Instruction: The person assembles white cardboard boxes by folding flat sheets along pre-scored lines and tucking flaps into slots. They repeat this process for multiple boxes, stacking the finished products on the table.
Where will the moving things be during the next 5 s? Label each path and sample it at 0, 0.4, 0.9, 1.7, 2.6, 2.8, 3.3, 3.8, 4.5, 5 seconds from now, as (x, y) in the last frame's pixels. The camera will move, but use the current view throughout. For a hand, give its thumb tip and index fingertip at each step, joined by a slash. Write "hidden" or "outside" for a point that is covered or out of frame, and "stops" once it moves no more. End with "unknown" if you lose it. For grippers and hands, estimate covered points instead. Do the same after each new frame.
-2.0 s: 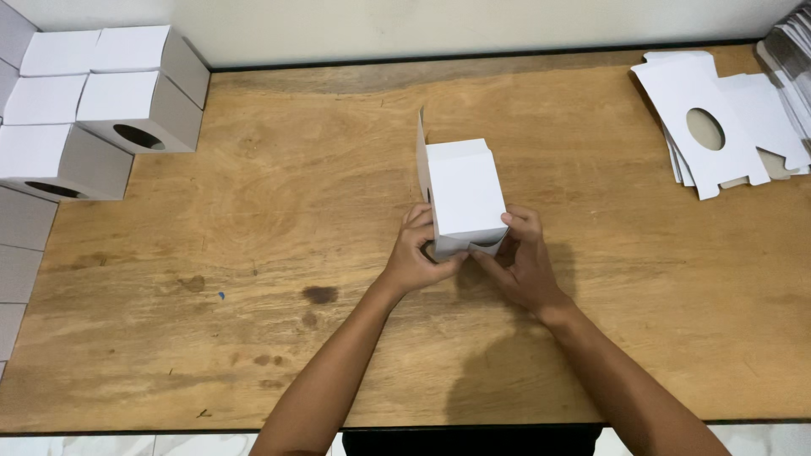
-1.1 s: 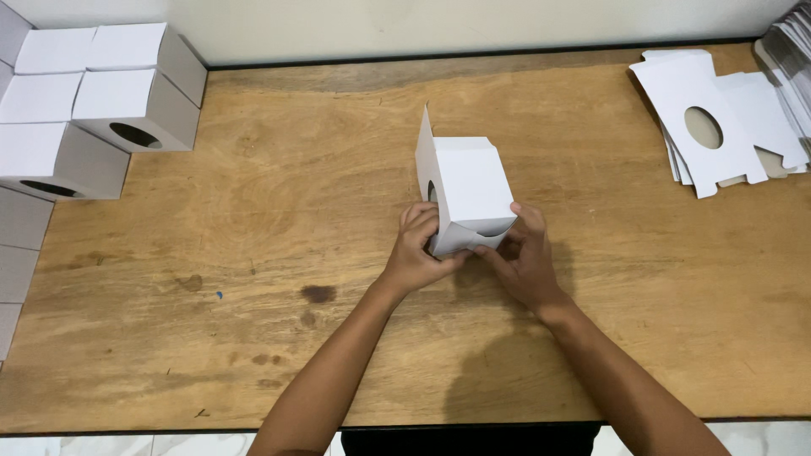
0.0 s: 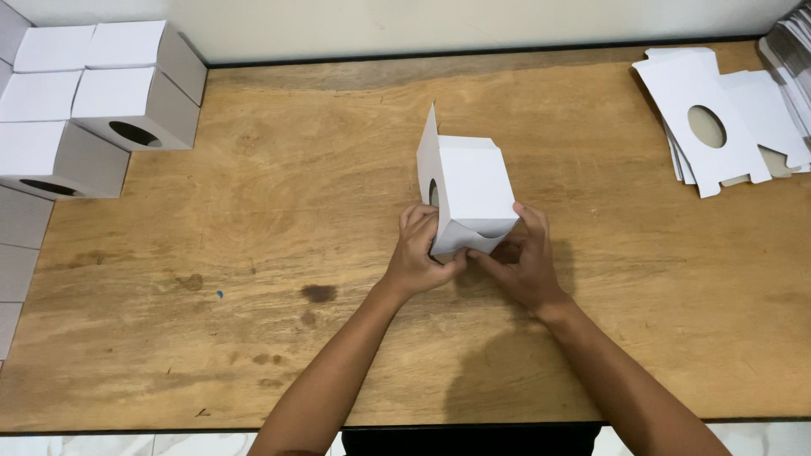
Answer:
white cardboard box with oval window: (470, 194) (472, 194) (473, 195) (474, 196) (469, 198) (469, 197) (470, 194) (469, 195) (466, 189) (450, 189)
left hand: (465, 249)/(454, 229) (465, 254)/(457, 231) (464, 246)/(458, 228) (467, 249)/(460, 228) (465, 247)/(461, 226) (464, 245)/(462, 226) (463, 243)/(461, 220) (463, 245)/(462, 219) (465, 257)/(451, 224) (430, 237)/(418, 183)
right hand: (474, 255)/(521, 202) (474, 253)/(521, 204) (486, 248)/(515, 211) (485, 243)/(515, 218) (478, 248)/(508, 218) (478, 248)/(507, 219) (478, 246)/(507, 216) (474, 244)/(503, 218) (473, 244)/(497, 231) (471, 249)/(462, 241)

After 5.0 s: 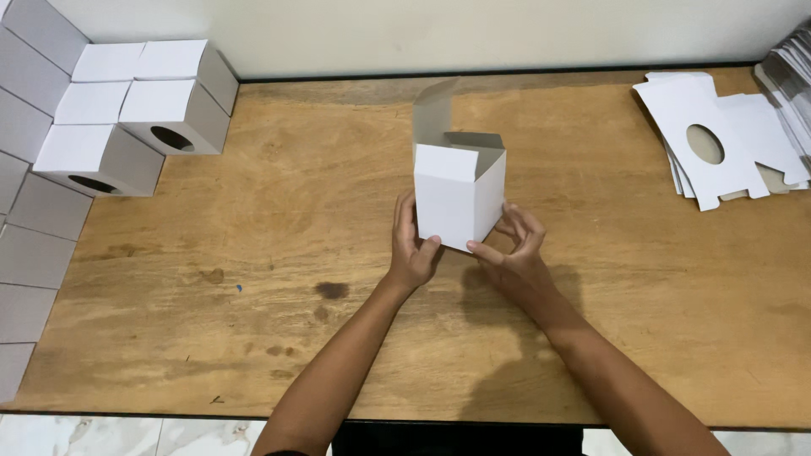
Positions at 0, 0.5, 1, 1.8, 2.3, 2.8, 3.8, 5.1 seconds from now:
white cardboard box with oval window: (457, 194) (453, 190) (466, 214) (476, 226) (473, 238) (473, 251) stops
left hand: (438, 237)/(428, 188) (440, 241)/(410, 177) (450, 249)/(411, 177) (450, 258)/(447, 196) (439, 262)/(443, 219) (449, 279)/(438, 243) (444, 289)/(461, 249) (453, 283)/(419, 237)
right hand: (476, 251)/(468, 242) (468, 250)/(448, 254) (494, 256)/(522, 228) (498, 259)/(514, 206) (496, 267)/(505, 230) (493, 279)/(508, 252) (487, 290)/(490, 259) (483, 292)/(526, 249)

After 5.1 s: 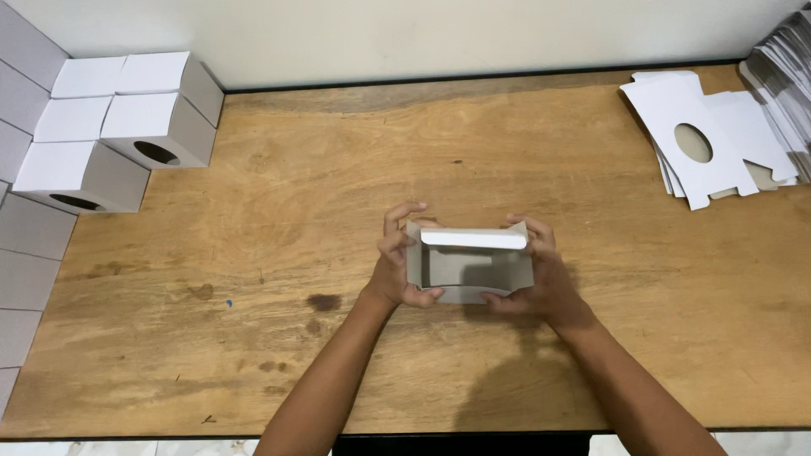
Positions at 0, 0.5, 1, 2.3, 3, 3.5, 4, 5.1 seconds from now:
white cardboard box with oval window: (470, 265) (472, 265) (473, 261) (476, 257) (472, 250) (476, 247) (473, 245) (469, 238)
left hand: (447, 292)/(412, 247) (442, 297)/(425, 241) (444, 304)/(456, 231) (449, 283)/(448, 245) (444, 288)/(430, 255) (450, 271)/(464, 245) (447, 266)/(461, 247) (438, 261)/(462, 239)
right hand: (478, 300)/(521, 256) (538, 303)/(516, 239) (523, 247)/(514, 209) (503, 277)/(498, 233) (504, 290)/(494, 243) (504, 266)/(499, 241) (509, 262)/(498, 242) (497, 258)/(487, 251)

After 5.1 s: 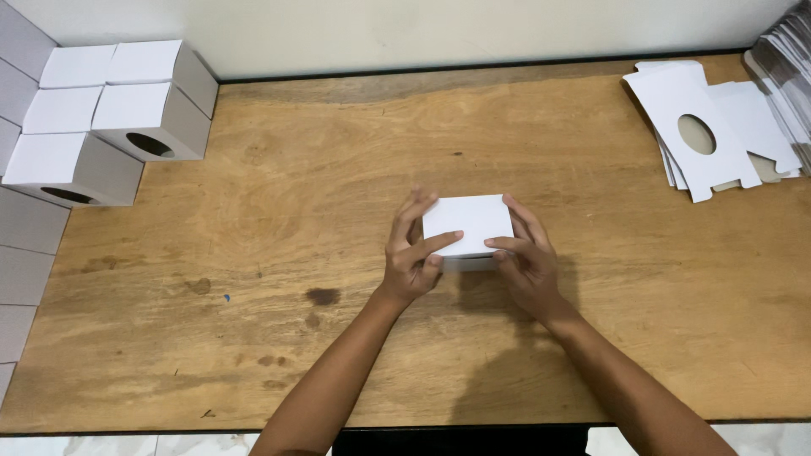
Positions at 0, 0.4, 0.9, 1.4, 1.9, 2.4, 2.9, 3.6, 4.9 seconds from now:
white cardboard box with oval window: (468, 232) (465, 226) (462, 226) (461, 227) (461, 227) (472, 218) (472, 208) (469, 232) (125, 205)
left hand: (437, 256)/(461, 233) (433, 241)/(445, 210) (431, 241)/(439, 210) (437, 242)/(438, 210) (432, 241)/(436, 213) (435, 229)/(422, 195) (429, 220)/(424, 192) (426, 224)/(434, 185) (85, 207)/(108, 183)
right hand: (496, 252)/(486, 245) (494, 247)/(479, 238) (497, 249)/(478, 236) (492, 248)/(478, 238) (490, 245)/(480, 238) (477, 254)/(537, 194) (492, 249)/(550, 227) (480, 260)/(517, 205) (175, 225)/(162, 153)

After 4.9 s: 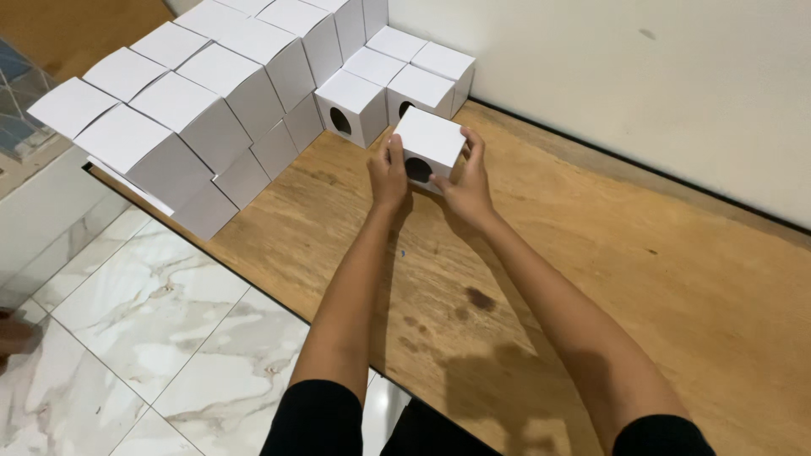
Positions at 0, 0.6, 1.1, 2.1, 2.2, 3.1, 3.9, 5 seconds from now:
white cardboard box with oval window: (428, 148) (398, 129) (398, 129) (395, 130) (395, 130) (383, 125) stops
left hand: (394, 135)/(401, 128) (375, 122)/(354, 121) (375, 126)/(357, 126) (380, 125)/(360, 130) (380, 126)/(358, 129) (512, 160)/(504, 135) outside outside
right hand: (430, 179)/(462, 127) (403, 153)/(428, 108) (409, 157)/(430, 116) (408, 162)/(430, 124) (408, 164)/(432, 126) (521, 170)/(515, 153) outside outside

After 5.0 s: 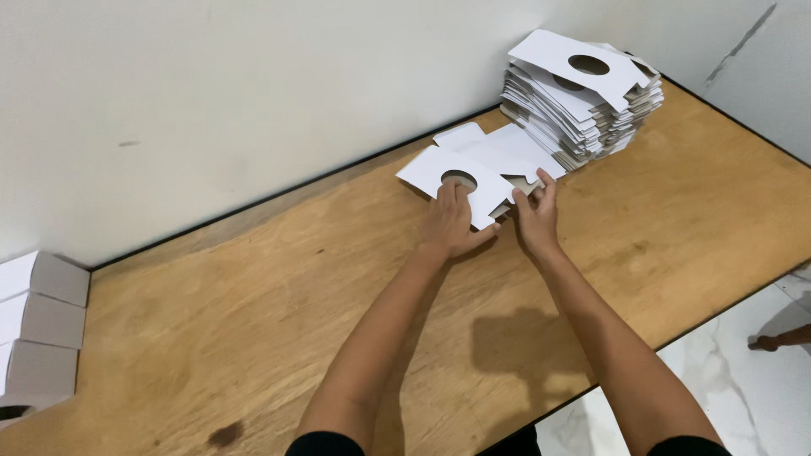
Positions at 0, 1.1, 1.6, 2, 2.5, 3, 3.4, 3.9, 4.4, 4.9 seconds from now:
white cardboard box with oval window: (479, 170) (327, 228) (332, 242) (341, 240) (335, 241) (331, 244) (335, 243) (335, 247) (348, 253) (358, 251)
left hand: (501, 225)/(468, 193) (298, 323)/(296, 278) (282, 312)/(264, 268) (301, 308)/(283, 268) (275, 295)/(274, 266) (272, 299)/(272, 270) (285, 301)/(275, 271) (291, 305)/(285, 276) (315, 326)/(277, 274) (318, 329)/(284, 275)
right hand: (513, 193)/(537, 171) (357, 253)/(358, 231) (343, 259)/(342, 236) (344, 252)/(341, 235) (336, 253)/(332, 227) (333, 263)/(316, 263) (332, 266)/(322, 256) (320, 279)/(319, 264) (333, 254)/(340, 250) (318, 283)/(348, 233)

